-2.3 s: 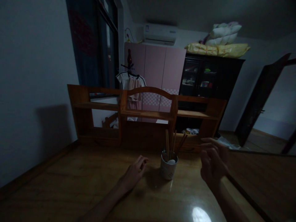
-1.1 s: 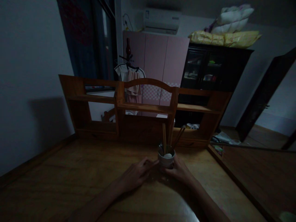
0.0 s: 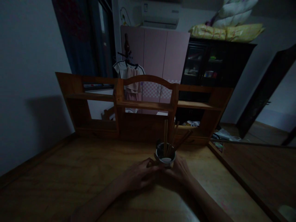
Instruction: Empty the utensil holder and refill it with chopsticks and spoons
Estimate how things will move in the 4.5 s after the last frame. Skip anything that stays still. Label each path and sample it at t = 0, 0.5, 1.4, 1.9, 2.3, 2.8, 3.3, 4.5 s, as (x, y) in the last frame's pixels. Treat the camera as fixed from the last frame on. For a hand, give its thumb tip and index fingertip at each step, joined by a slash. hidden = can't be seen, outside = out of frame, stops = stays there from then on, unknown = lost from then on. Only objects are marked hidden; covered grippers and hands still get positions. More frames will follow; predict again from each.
perforated metal utensil holder: (165, 157) (165, 157) (159, 162) (157, 162) (157, 160) (157, 160) (161, 160) (157, 167)
bunch of wooden chopsticks and spoons: (170, 142) (170, 137) (147, 142) (143, 145) (142, 146) (137, 148) hidden (138, 150)
left hand: (153, 179)/(163, 168) (144, 156)/(150, 154) (150, 151)/(152, 150) (150, 155)/(153, 148) (149, 155)/(151, 147) (145, 149)/(146, 147) unknown
right hand: (163, 166)/(166, 156) (162, 162)/(166, 151) (159, 170)/(164, 147) (158, 171)/(162, 149) (158, 170)/(162, 148) (158, 168)/(163, 149) (162, 162)/(165, 150) (160, 165)/(159, 157)

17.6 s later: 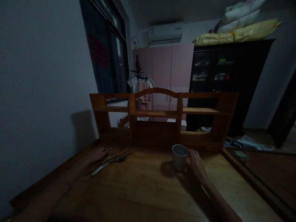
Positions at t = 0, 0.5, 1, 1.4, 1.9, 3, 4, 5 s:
left hand: (114, 148)/(108, 156) (117, 134)/(117, 140) (150, 159)/(150, 161) (146, 156)/(148, 157) (148, 158)/(147, 159) (149, 162)/(149, 163) stops

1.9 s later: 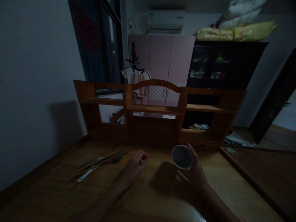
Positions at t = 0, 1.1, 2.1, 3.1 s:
right hand: (179, 163)/(191, 147) (176, 169)/(188, 151) (177, 167)/(189, 149) (178, 162)/(190, 145)

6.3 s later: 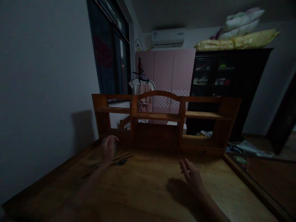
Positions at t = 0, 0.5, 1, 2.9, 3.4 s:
left hand: (121, 139)/(123, 145) (147, 168)/(144, 173) (139, 154)/(133, 163) unknown
right hand: (182, 164)/(180, 165) (189, 163)/(188, 172) (187, 162)/(191, 172) (185, 163)/(187, 171) (185, 163)/(187, 172)

